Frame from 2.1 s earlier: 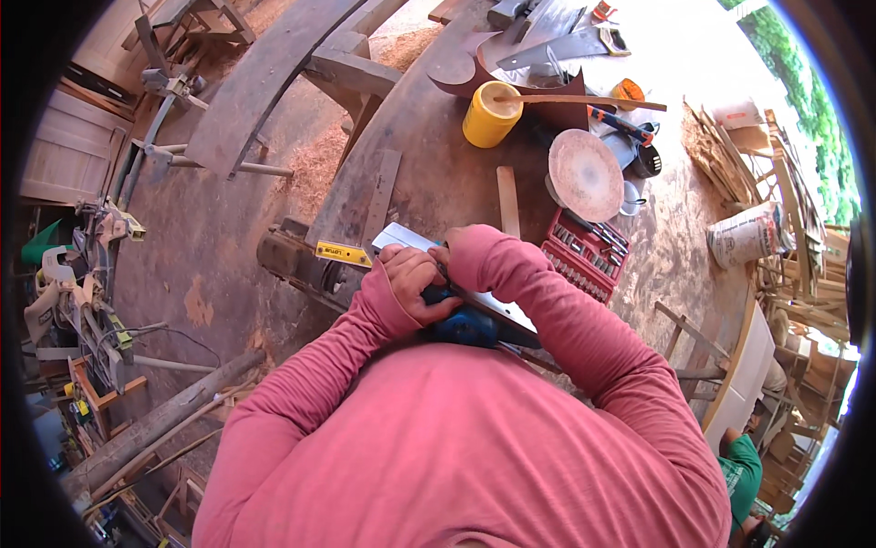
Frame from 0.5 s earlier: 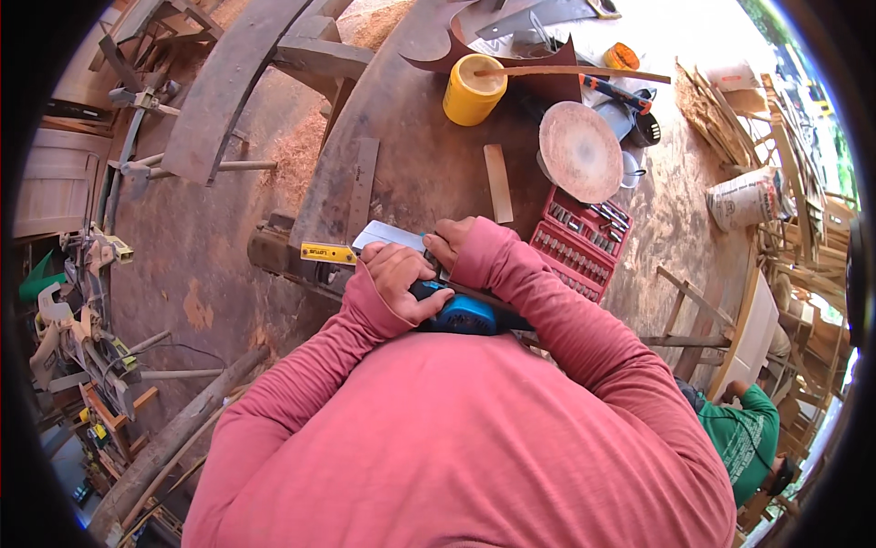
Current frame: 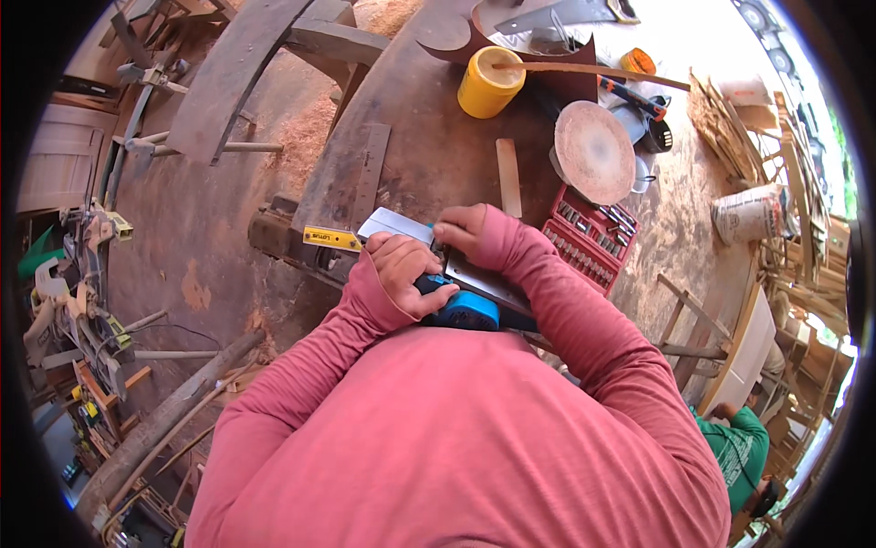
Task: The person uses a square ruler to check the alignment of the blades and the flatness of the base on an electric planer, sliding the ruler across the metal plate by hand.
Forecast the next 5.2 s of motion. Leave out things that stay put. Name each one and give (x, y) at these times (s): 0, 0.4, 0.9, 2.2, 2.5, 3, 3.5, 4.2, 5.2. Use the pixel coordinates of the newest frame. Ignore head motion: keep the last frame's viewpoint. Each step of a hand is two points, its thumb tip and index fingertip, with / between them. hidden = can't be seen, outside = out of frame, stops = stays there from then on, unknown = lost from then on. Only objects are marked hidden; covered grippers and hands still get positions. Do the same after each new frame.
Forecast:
left hand: (446, 288)/(428, 274) (443, 297)/(431, 281) (442, 295)/(432, 279) (442, 293)/(427, 279) (440, 292)/(426, 280) (444, 294)/(430, 280) (444, 287)/(429, 272) (452, 284)/(429, 236) (413, 298)/(432, 258)
right hand: (438, 228)/(444, 229) (430, 236)/(445, 238) (432, 250)/(447, 246) (431, 251)/(440, 249) (429, 252)/(437, 246) (431, 250)/(446, 246) (435, 240)/(441, 238) (426, 249)/(443, 246) (425, 249)/(452, 248)

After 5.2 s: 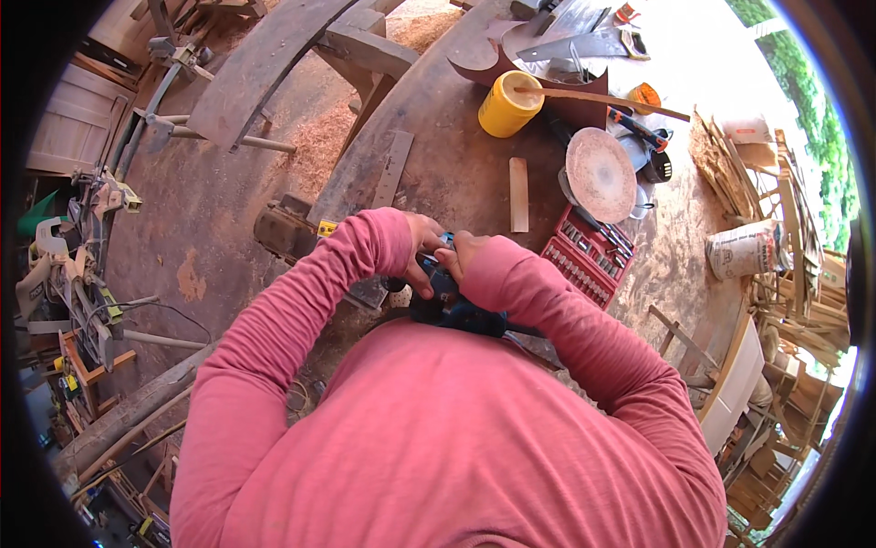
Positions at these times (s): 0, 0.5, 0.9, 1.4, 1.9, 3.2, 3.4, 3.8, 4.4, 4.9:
blue electric planer: (457, 299) (459, 298) (460, 297) (463, 296) (469, 295) (471, 294) (470, 298) (472, 295) (474, 294) (473, 282)
small dark flat hand tool: hidden hidden hidden hidden (459, 255) (515, 289) (505, 297) (518, 288) (461, 249) (512, 197)
left hand: (423, 299)/(443, 264) (421, 299)/(435, 265) (422, 301)/(435, 267) (425, 303)/(438, 264) (419, 300)/(432, 252) (420, 298)/(437, 260) (419, 298)/(433, 262) (421, 295)/(435, 257) (421, 296)/(435, 251) (420, 303)/(435, 225)
right hand: (441, 253)/(464, 256) (437, 254)/(464, 254) (440, 258)/(460, 256) (448, 265)/(454, 258) (472, 269)/(453, 252) (450, 265)/(465, 255) (444, 263)/(461, 258) (450, 269)/(461, 257) (458, 267)/(451, 249) (505, 209)/(517, 201)

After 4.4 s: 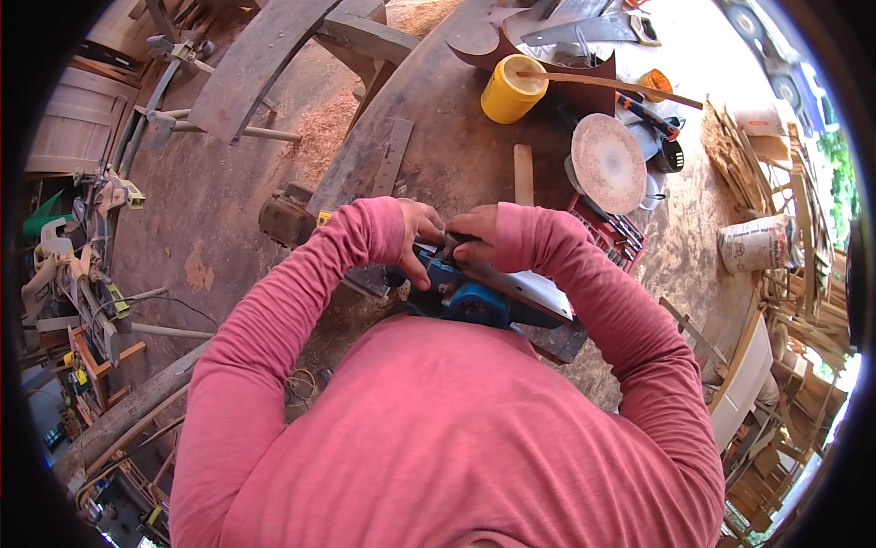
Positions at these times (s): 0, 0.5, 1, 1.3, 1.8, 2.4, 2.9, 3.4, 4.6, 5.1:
blue electric planer: (476, 285) (475, 273) (464, 271) (473, 256) (471, 225) (443, 214) (456, 213) (452, 212) (458, 224) (493, 230)
steel square ruler with yellow handle: (386, 178) (386, 178) (386, 178) (386, 178) (386, 178) (386, 178) (386, 178) (387, 207) (371, 206) (371, 206)
small dark flat hand tool: (461, 240) (516, 185) (516, 221) (516, 221) hidden hidden hidden hidden hidden hidden
left hand: (421, 288)/(437, 241) (420, 294)/(434, 214) (405, 238)/(412, 238) (418, 207)/(427, 205) (433, 141)/(457, 152) (436, 242)/(421, 198) (413, 237)/(397, 193) (341, 219)/(318, 213) (455, 230)/(450, 204) (483, 258)/(438, 213)
right hand: (459, 258)/(452, 239) (509, 197)/(522, 188) (478, 233)/(480, 239) (489, 236)/(494, 235) (490, 249)/(531, 219) (468, 217)/(500, 165) (485, 202)/(516, 160) (506, 193)/(507, 162) (509, 184)/(504, 163) (550, 184)/(527, 169)

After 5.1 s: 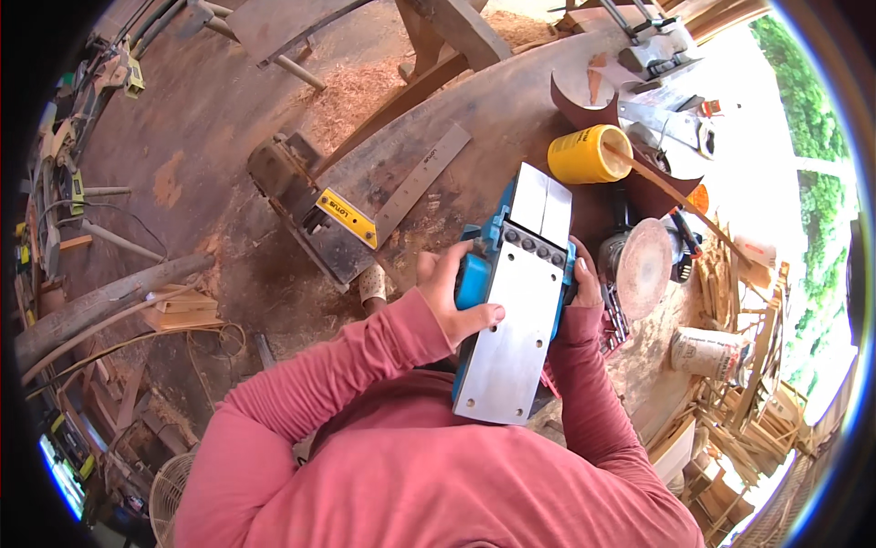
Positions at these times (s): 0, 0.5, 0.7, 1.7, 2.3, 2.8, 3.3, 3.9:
blue electric planer: (517, 290) (495, 293) (492, 290) (498, 290) (485, 287) stops
steel square ruler with yellow handle: (394, 208) (394, 208) (401, 200) (347, 172) (318, 164) (334, 247) (382, 288) (400, 314)
left hand: (499, 318)/(463, 246) (359, 228)/(344, 237) (366, 224)/(345, 230) (309, 152)/(309, 149) (360, 161)/(365, 150) (424, 228)/(420, 213) (458, 247)/(456, 237) (468, 259)/(468, 248)
right hand: (583, 262)/(564, 237) (561, 257)/(544, 244) (562, 257)/(544, 244) (565, 256)/(549, 242) (559, 257)/(545, 240) (557, 266)/(547, 242) stops

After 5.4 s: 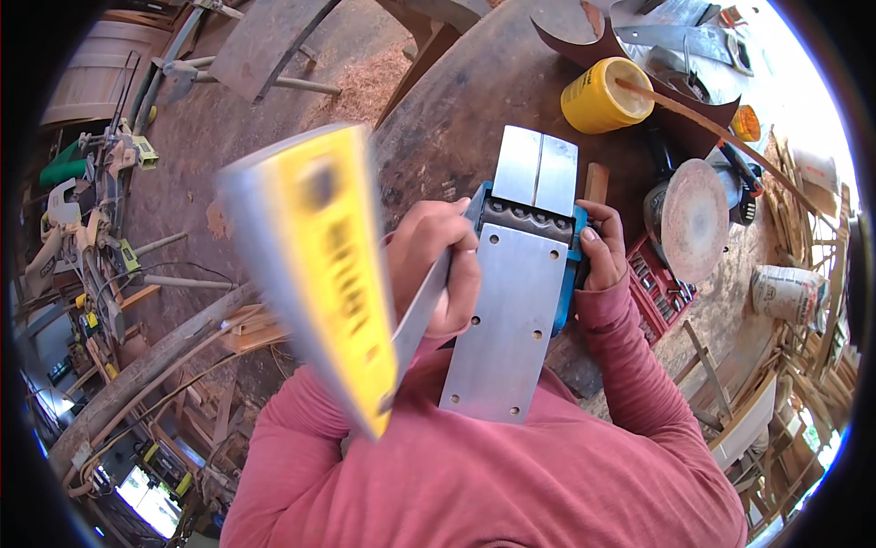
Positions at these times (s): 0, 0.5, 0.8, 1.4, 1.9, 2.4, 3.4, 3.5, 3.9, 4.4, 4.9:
blue electric planer: (516, 267) (513, 266) (513, 266) (510, 268) (516, 268) (522, 232) (517, 196) stops
steel square ruler with yellow handle: (415, 322) (403, 328) (394, 326) (365, 248) (378, 239) (344, 256) (313, 261) (319, 240) (320, 270) (372, 213) (401, 206)
left hand: (469, 246)/(468, 236) (467, 250)/(465, 240) (467, 246)/(461, 236) (425, 200)/(408, 192) (456, 197)/(429, 183) (377, 229)/(360, 225) (338, 285)/(347, 237) (297, 253)/(333, 230) (278, 269)/(309, 256) (396, 258)/(396, 239) (380, 253)/(397, 244)
right hand: (588, 233)/(576, 205) (588, 233)/(575, 204) (588, 233)/(576, 203) (588, 244)/(576, 201) (587, 228)/(574, 207) (594, 207)/(595, 175) (572, 168)/(568, 134) (574, 169)/(571, 136) (569, 163)/(567, 133) (581, 148)/(574, 130) (573, 171)/(575, 168)

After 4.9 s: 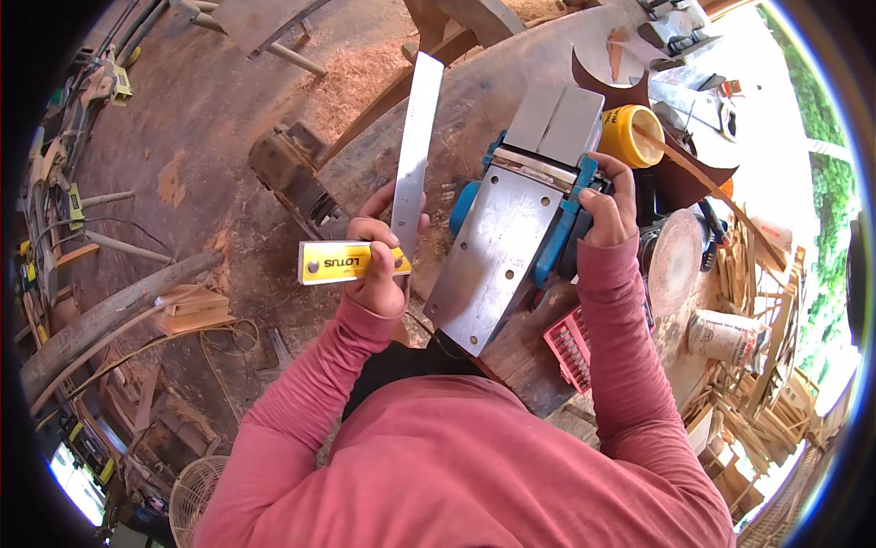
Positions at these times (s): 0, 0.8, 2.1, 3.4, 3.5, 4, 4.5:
steel square ruler with yellow handle: (408, 199) (466, 207) stops
left hand: (378, 246)/(392, 240) (422, 260)/(434, 254) (436, 277)/(439, 257) (442, 274)/(438, 258) (439, 270)/(439, 258) stops
right hand: (577, 199)/(582, 197) (580, 204)/(581, 186) (576, 210)/(583, 203) (595, 190)/(590, 166) (595, 189)/(589, 167) (591, 204)/(588, 169) (587, 200)/(586, 177)

